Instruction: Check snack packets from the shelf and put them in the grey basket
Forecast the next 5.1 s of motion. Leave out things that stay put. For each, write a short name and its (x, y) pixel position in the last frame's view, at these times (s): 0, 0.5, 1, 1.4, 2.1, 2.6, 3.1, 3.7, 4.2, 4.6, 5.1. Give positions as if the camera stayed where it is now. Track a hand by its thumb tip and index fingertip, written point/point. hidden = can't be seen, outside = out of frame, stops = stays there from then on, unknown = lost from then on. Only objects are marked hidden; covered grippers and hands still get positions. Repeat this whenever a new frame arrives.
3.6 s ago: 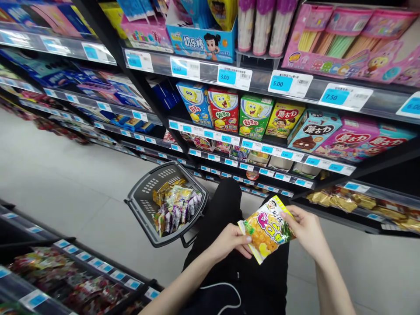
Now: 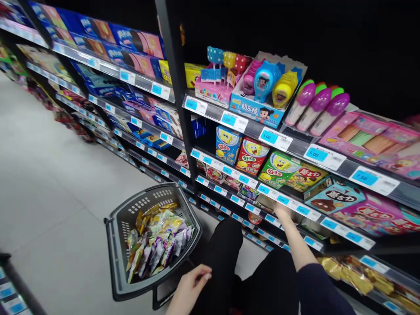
yellow QQ gummy candy packet: (268, 202) (271, 277) (308, 299) (299, 306) (295, 307) outside outside outside outside (303, 309) (298, 305)
left hand: (211, 273)/(213, 275) (251, 245)/(259, 245) (293, 302)/(284, 275) (280, 310)/(285, 298) (271, 292)/(272, 308) (282, 301)/(267, 261) (278, 301)/(277, 312) outside (277, 307)/(283, 289) (274, 294)/(259, 255) (272, 304)/(266, 305)
right hand: (273, 197)/(272, 197) (285, 277)/(279, 279) (343, 308)/(327, 273) outside/(315, 302) (322, 310)/outside outside (335, 311)/(334, 306) (331, 303)/(328, 277) outside outside/(349, 308) (329, 306)/(326, 299)

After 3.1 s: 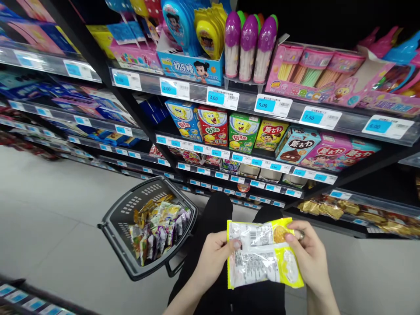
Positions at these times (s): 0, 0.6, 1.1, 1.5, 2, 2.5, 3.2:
yellow QQ gummy candy packet: (262, 254) (268, 250) (274, 242) (265, 241) (264, 240) (263, 252) (243, 265)
left hand: (241, 241)/(245, 248) (247, 249)/(252, 260) (241, 245)/(249, 232) (240, 237)/(232, 214) (242, 245)/(239, 247) (253, 282)/(252, 293) (242, 287)/(248, 314)
right hand: (286, 234)/(288, 232) (288, 230)/(290, 213) (304, 250)/(294, 247) (301, 243)/(299, 229) (288, 233)/(288, 229) (273, 221)/(270, 222) (239, 230)/(239, 231)

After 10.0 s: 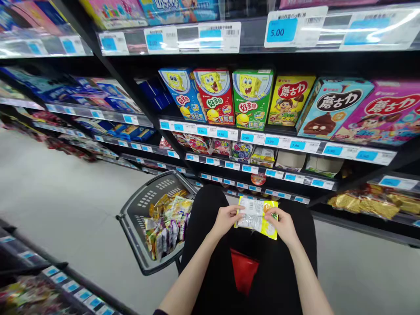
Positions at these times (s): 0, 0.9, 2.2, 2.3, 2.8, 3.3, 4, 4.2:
left hand: (245, 215)/(245, 210) (241, 213)/(241, 207) (241, 209)/(236, 216) (242, 208)/(236, 215) (243, 209)/(238, 215) (243, 210)/(236, 203) (240, 211)/(245, 210) (239, 210)/(244, 209)
right hand: (265, 216)/(266, 217) (269, 216)/(267, 217) (267, 211)/(269, 217) (267, 211)/(269, 217) (267, 215)/(269, 214) (268, 213)/(272, 197) (274, 219)/(268, 204) (276, 226)/(269, 206)

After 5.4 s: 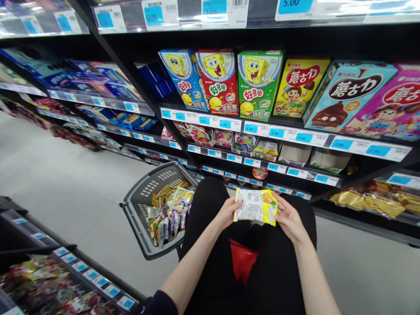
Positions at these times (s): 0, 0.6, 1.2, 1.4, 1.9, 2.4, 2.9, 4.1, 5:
left hand: (244, 202)/(247, 198) (244, 202)/(248, 198) (246, 203)/(250, 198) (245, 201)/(249, 197) (247, 204)/(251, 199) (245, 202)/(247, 199) (245, 204)/(243, 200) (257, 219)/(256, 217) (259, 218)/(258, 216)
right hand: (275, 216)/(274, 192) (276, 212)/(276, 192) (278, 205)/(276, 193) (278, 211)/(277, 190) (278, 207)/(277, 199) (277, 204)/(281, 202) (275, 209)/(273, 206) (265, 185)/(267, 188) (269, 187)/(271, 189)

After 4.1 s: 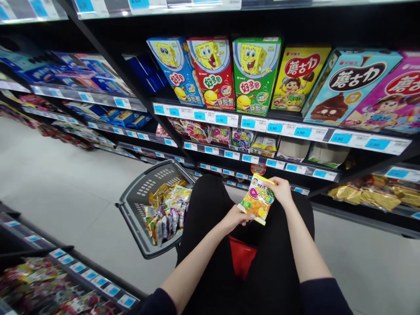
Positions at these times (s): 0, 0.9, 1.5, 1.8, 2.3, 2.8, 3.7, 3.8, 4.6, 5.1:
yellow QQ gummy candy packet: (258, 199) (260, 197) (261, 197) (261, 199) (262, 199) (260, 196) (165, 194) (173, 219) stops
left hand: (256, 216)/(255, 213) (258, 214)/(257, 213) (257, 215)/(257, 213) (258, 218)/(258, 213) (259, 220)/(260, 214) (252, 206)/(255, 208) (149, 204)/(146, 204) (147, 219)/(146, 219) (185, 208)/(189, 198) (237, 189)/(248, 194)
right hand: (264, 182)/(266, 184) (268, 183)/(269, 185) (268, 183)/(269, 185) (268, 182)/(270, 185) (269, 182)/(271, 185) (270, 186)/(270, 184) (276, 187)/(271, 184) (272, 189)/(269, 185) (266, 151)/(267, 146) (263, 162)/(260, 160)

